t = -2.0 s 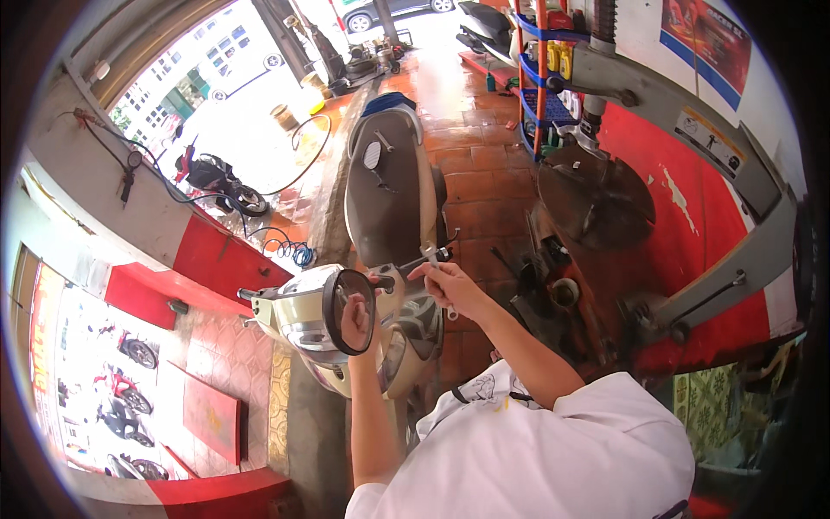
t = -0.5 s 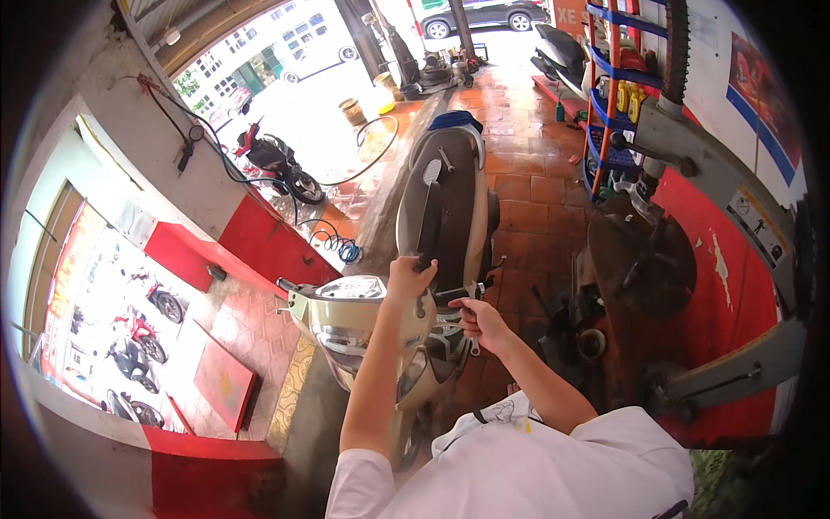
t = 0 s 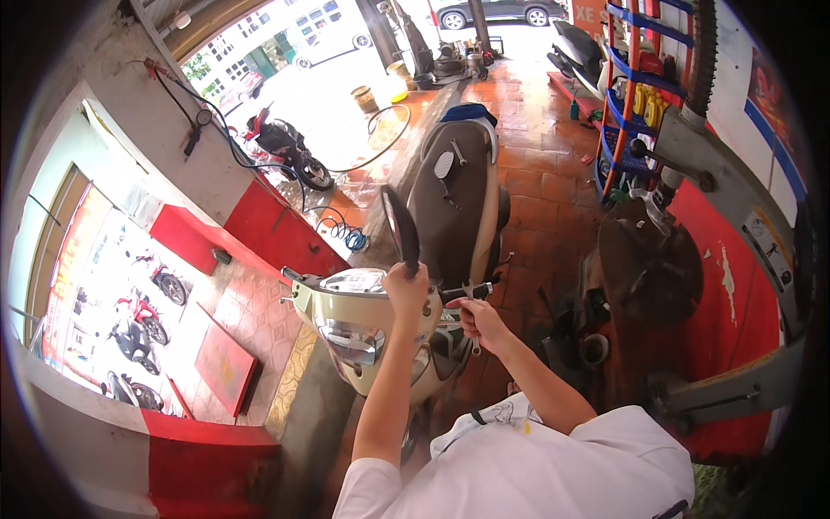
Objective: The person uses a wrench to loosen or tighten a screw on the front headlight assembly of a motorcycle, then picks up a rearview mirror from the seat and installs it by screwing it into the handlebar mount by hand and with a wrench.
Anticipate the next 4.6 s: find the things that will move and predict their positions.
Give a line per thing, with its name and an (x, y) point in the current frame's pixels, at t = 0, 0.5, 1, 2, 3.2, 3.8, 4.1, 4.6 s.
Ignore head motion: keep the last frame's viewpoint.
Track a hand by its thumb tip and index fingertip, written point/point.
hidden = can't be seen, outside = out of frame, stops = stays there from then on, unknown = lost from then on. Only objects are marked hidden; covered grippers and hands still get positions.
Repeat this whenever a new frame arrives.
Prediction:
black rearview mirror: (399, 227) (351, 273) (389, 349) (422, 221) (434, 368) (434, 231) (350, 274) (500, 266)
left hand: (419, 264)/(418, 274) (410, 286)/(418, 294) (419, 326)/(425, 317) (439, 266)/(439, 270) (429, 330)/(429, 322) (449, 271)/(444, 279) (407, 284)/(414, 285) (449, 293)/(454, 280)
right hand: (464, 302)/(450, 307) (458, 299)/(446, 306) (440, 311)/(432, 305) (471, 303)/(461, 298) (454, 304)/(446, 301) (466, 302)/(457, 299) (467, 304)/(459, 300) (461, 300)/(456, 297)

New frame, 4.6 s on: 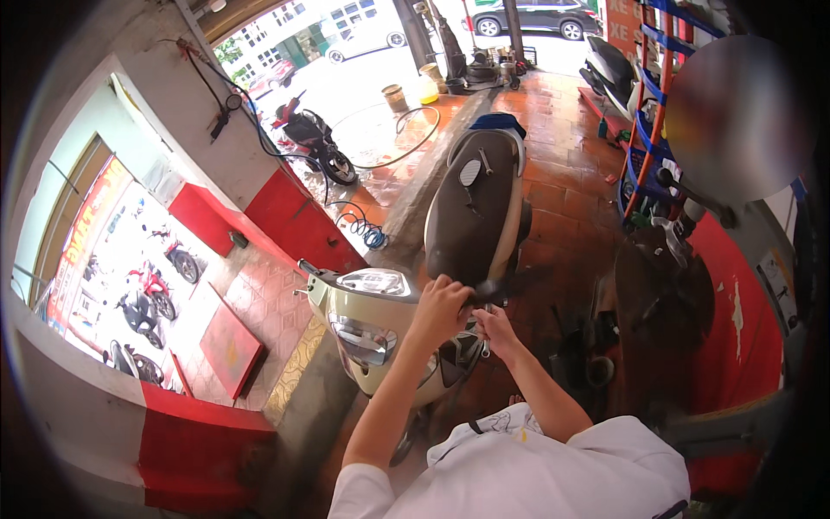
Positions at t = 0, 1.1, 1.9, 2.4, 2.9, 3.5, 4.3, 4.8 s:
black rearview mirror: (516, 282) (377, 336) (496, 316) (441, 359) (378, 282) (517, 285) stops
silver combination wrench: (486, 333) (488, 333) (487, 338) (490, 334) (486, 341) (483, 352) (496, 349) (494, 353)
left hand: (464, 303)/(470, 291) (430, 319)/(429, 314) (475, 323)/(477, 308) (454, 331)/(454, 322) (432, 285)/(434, 292) (477, 307)/(477, 286) (487, 306)/(487, 296) (464, 302)/(464, 291)
right hand: (474, 311)/(470, 307) (474, 323)/(468, 324) (474, 314)/(470, 316) (474, 325)/(470, 324) (470, 333)/(466, 333) (463, 333)/(469, 337) (476, 332)/(474, 333) (472, 337)/(464, 342)

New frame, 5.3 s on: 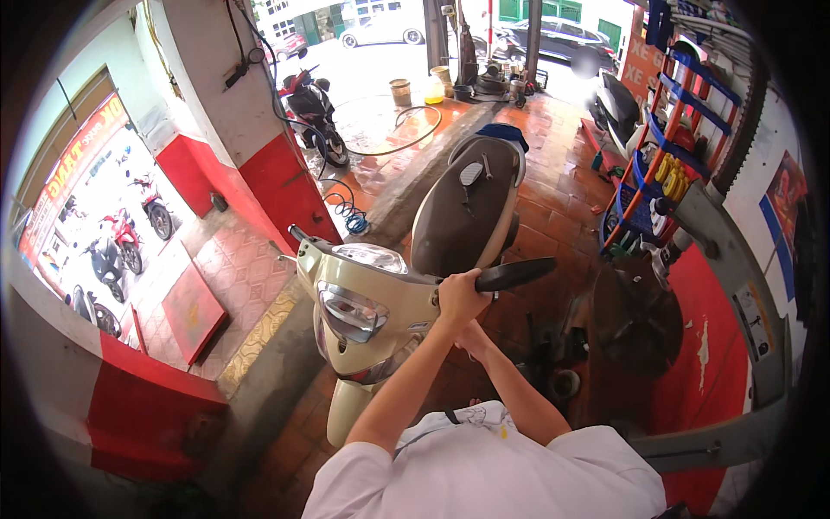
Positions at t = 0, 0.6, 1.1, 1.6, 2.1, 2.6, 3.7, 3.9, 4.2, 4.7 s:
black rearview mirror: (515, 274) (529, 304) (532, 304) (516, 307) (503, 302) (510, 292) (507, 294) (506, 290) stops
left hand: (487, 289)/(481, 280) (490, 311)/(491, 298) (489, 312)/(489, 301) (477, 315)/(480, 295) (453, 299)/(470, 290) (459, 294)/(474, 285) (475, 304)/(477, 297) (472, 301)/(475, 295) (479, 298)/(476, 294) (470, 306)/(474, 292)
right hand: (443, 318)/(442, 320) (446, 320)/(441, 319) (443, 311)/(434, 316) (463, 314)/(466, 309) (445, 310)/(456, 297) (454, 310)/(468, 313) (462, 295)/(469, 287) (457, 291)/(464, 282) (461, 291)/(468, 278) (454, 288)/(460, 277)

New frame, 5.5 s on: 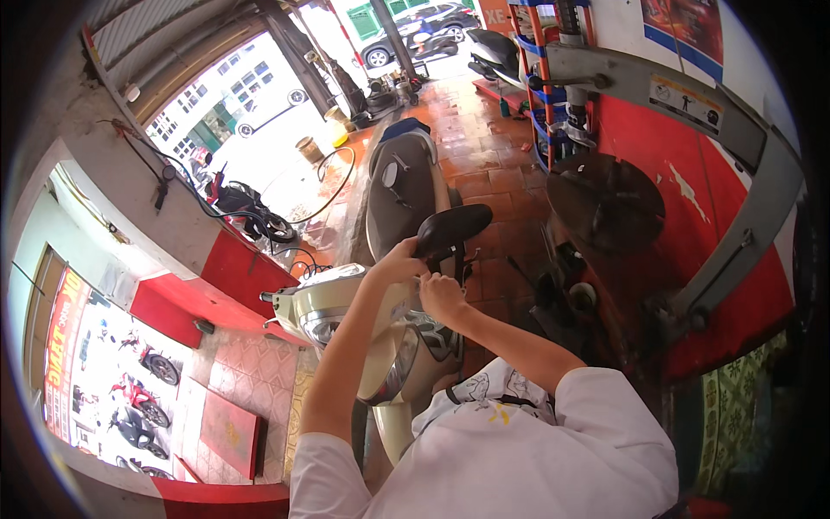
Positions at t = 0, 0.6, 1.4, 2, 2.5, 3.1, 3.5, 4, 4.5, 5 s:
silver combination wrench: (432, 283) hidden hidden hidden (471, 290) (449, 206) (403, 199) (406, 211) (396, 193) (395, 152)
black rearview mirror: (389, 174) (389, 174) (389, 174) (389, 174) (389, 174) (389, 174) (389, 174) (389, 174) (372, 181) (355, 142)
left hand: (423, 269)/(430, 252) (429, 265)/(429, 254) (431, 262)/(427, 252) (426, 273)/(423, 259) (433, 274)/(423, 248) (389, 247)/(386, 249) (393, 251)/(386, 256) (395, 256)/(388, 259) (396, 251)/(389, 255) (387, 241)/(386, 249)
right hand: (426, 288)/(430, 280) (422, 288)/(421, 281) (422, 297)/(416, 281) (418, 308)/(416, 299) (462, 282)/(455, 282) (436, 205)/(437, 210) (398, 201)/(398, 202) (405, 217)/(404, 212) (384, 198)/(386, 196) (391, 164)/(392, 156)

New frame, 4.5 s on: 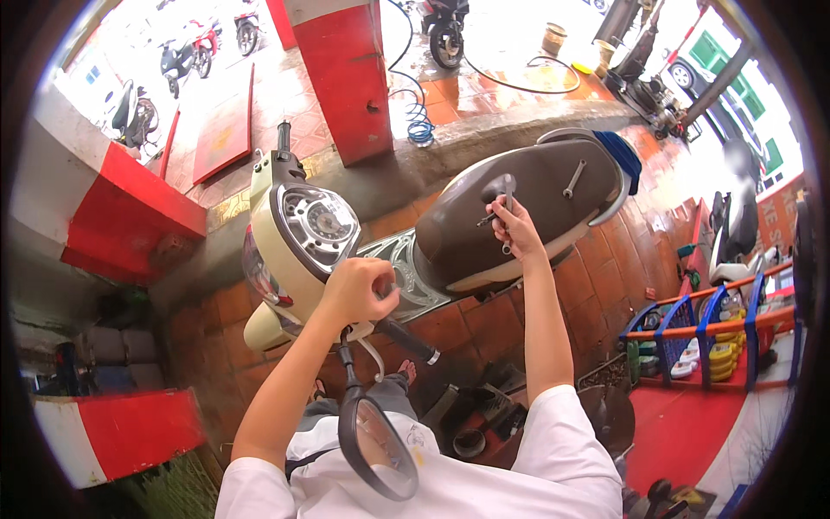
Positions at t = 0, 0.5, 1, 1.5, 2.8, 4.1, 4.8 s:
silver combination wrench: (507, 221) (530, 271) (530, 457) (484, 459) (244, 146) (262, 123) (261, 124)
black rearview mirror: (499, 189) (546, 167) (709, 294) (732, 336) (285, 70) (227, 99) (205, 165)
left hand: (393, 292)/(384, 284) (396, 280)/(389, 279) (405, 300)/(402, 297) (403, 310)/(399, 306) (217, 152)/(243, 150) (248, 134)/(253, 127) (247, 158)/(242, 156)
right hand: (493, 206)/(498, 207) (502, 271)/(521, 265) (524, 421)/(552, 422) (498, 433)/(519, 420) (232, 158)/(244, 149) (249, 137)/(262, 136) (249, 126)/(259, 132)

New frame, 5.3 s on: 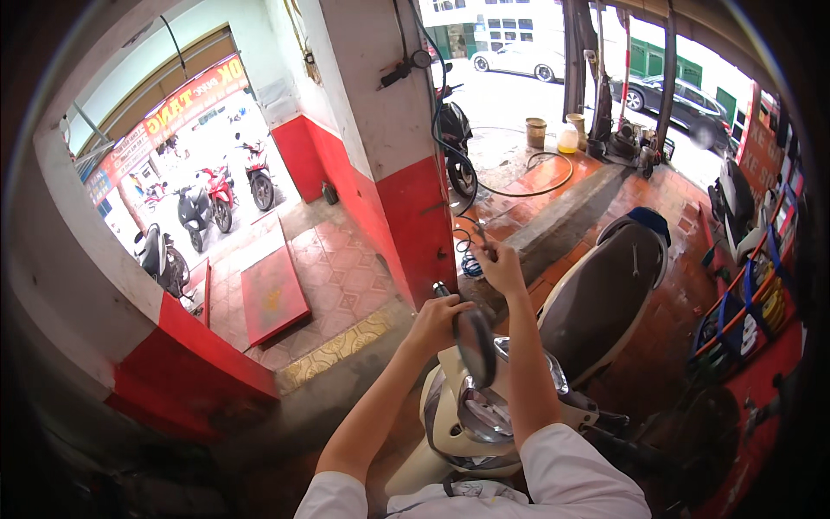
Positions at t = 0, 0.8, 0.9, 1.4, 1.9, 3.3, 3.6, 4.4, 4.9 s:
silver combination wrench: (488, 249) (544, 254) (541, 254) (541, 255) (544, 256) (557, 258) (546, 261) (566, 258) (551, 259)
black rearview mirror: (475, 346) (474, 242) (442, 239) (375, 296) (441, 361) (452, 239) (376, 335) (470, 361) (379, 335)
left hand: (464, 326)/(472, 307) (473, 275)/(472, 295) (457, 273)/(462, 288) (430, 314)/(435, 312) (450, 334)/(449, 322) (456, 287)/(455, 282) (432, 330)/(432, 318) (458, 335)/(459, 314) (436, 325)/(436, 319)
right hand: (477, 247)/(481, 253) (551, 237)/(548, 246) (548, 237)/(545, 246) (546, 236)/(543, 246) (548, 236)/(545, 246) (565, 241)/(561, 253) (556, 238)/(552, 252) (584, 243)/(574, 256) (566, 237)/(561, 255)

